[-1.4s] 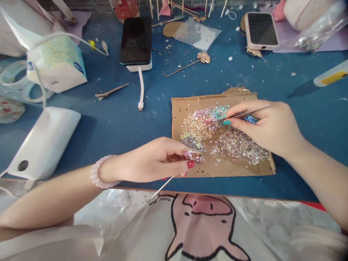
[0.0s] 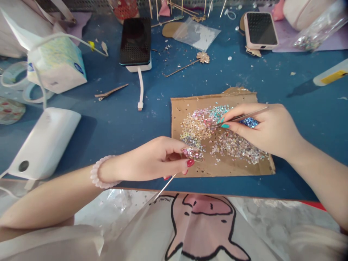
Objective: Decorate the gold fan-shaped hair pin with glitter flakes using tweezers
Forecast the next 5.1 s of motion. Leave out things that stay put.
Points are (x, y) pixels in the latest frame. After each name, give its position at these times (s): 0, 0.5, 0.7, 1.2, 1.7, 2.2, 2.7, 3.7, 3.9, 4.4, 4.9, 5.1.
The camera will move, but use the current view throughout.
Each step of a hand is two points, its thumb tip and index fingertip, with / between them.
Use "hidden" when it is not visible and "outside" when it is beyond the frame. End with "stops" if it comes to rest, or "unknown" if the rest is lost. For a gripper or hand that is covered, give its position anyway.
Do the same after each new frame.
metal tweezers: (242, 117) (251, 118) (245, 121) (246, 121) (241, 124) (240, 128) (239, 133) (247, 143) (248, 143) (247, 144) stops
left hand: (193, 164)/(196, 169) (192, 163)/(196, 172) (192, 164)/(198, 169) (193, 163)/(198, 169) (193, 163)/(194, 170) (193, 163)/(193, 170) (192, 163)/(188, 172) (191, 163)/(189, 171) (190, 164)/(190, 172) (191, 163)/(189, 173) (192, 163)/(191, 173) (192, 163)/(196, 169)
right hand: (228, 123)/(223, 124) (234, 124)/(231, 124) (230, 126)/(228, 128) (230, 125)/(227, 128) (228, 129)/(224, 132) (227, 133)/(225, 135) (225, 138)/(224, 140) (234, 151)/(232, 151) (235, 151)/(234, 152) (233, 151)/(232, 152) (233, 153)/(230, 154) (233, 152)/(229, 155)

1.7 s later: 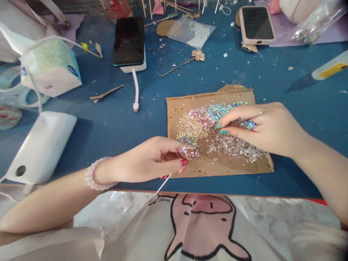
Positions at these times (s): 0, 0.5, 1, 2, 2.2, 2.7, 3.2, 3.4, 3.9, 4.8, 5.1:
metal tweezers: (237, 122) (236, 126) (235, 131) (243, 141) (244, 141) (243, 142) (243, 143) (242, 144) (246, 147) (244, 155) (245, 156)
right hand: (224, 127)/(221, 130) (223, 132)/(221, 134) (221, 137)/(220, 139) (230, 150)/(228, 150) (231, 149)/(230, 151) (230, 149)/(228, 151) (229, 152)/(227, 153) (229, 151)/(226, 154) (232, 155)/(228, 158) (230, 162)/(229, 163) (230, 162)/(229, 163)

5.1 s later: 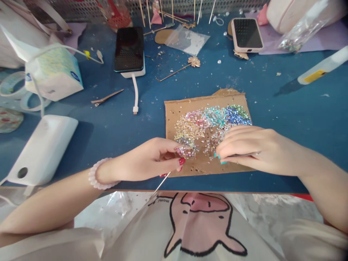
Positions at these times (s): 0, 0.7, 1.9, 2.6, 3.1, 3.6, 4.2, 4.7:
metal tweezers: (237, 154) (241, 158) (238, 151) (235, 143) (238, 158) (236, 144) stops
left hand: (185, 162)/(190, 168) (185, 162)/(180, 172) stops
right hand: (224, 161)/(223, 162) (231, 158)/(226, 162) (225, 154)/(223, 158) (224, 149)/(223, 150) (229, 155)/(223, 159) (224, 149)/(223, 152) stops

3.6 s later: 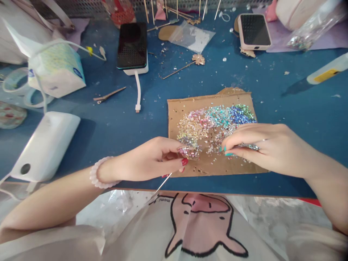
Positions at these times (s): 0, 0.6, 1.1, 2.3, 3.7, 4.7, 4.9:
right hand: (229, 150)/(228, 153) (226, 149)/(226, 150) (228, 149)/(228, 151) (228, 157)/(224, 158) stops

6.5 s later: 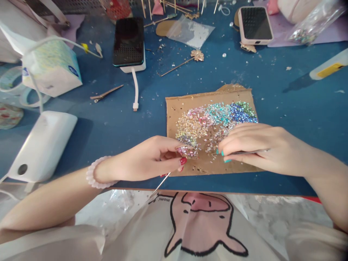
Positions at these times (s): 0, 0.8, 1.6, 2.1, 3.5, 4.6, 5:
glitter-covered gold fan-shaped hair pin: (186, 152) (187, 153) (186, 152) (185, 159) (190, 163) stops
metal tweezers: (242, 152) (242, 152) (242, 154) (256, 154) (242, 176) stops
left hand: (187, 162)/(182, 172) (187, 162)/(183, 172) (187, 162)/(182, 171) (189, 170)/(193, 177) (194, 175)/(197, 183) stops
right hand: (228, 157)/(224, 160) (228, 158)/(224, 159) (228, 160)/(227, 160) (228, 158)/(228, 160) (214, 166)/(209, 170) (217, 166)/(210, 171) (215, 166)/(209, 169)

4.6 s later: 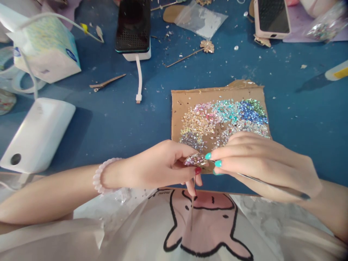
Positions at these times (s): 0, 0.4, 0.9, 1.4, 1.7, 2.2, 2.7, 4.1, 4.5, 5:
glitter-covered gold fan-shaped hair pin: (195, 162) (195, 161) (195, 161) (195, 161) (195, 161) (195, 162) (191, 156) (188, 151) stops
metal tweezers: (256, 180) (254, 178) (255, 176) (255, 176) (255, 177) (257, 177) (267, 160) (259, 157) (259, 152) (248, 151)
left hand: (201, 174)/(203, 184) (200, 173)/(203, 184) (199, 172)/(202, 184) (200, 171)/(201, 184) (200, 172)/(200, 184) (200, 173)/(200, 184) (197, 167)/(203, 177) (196, 163)/(210, 160) (193, 158)/(207, 158) (192, 158)/(200, 163)
right hand: (227, 167)/(220, 172) (224, 167)/(218, 169) (225, 164)/(220, 170) (222, 166)/(218, 171) (223, 166)/(219, 170) (224, 168)/(220, 171) (231, 156)/(233, 162) (230, 154)/(231, 162) (232, 151)/(232, 157) (229, 152)/(226, 155)

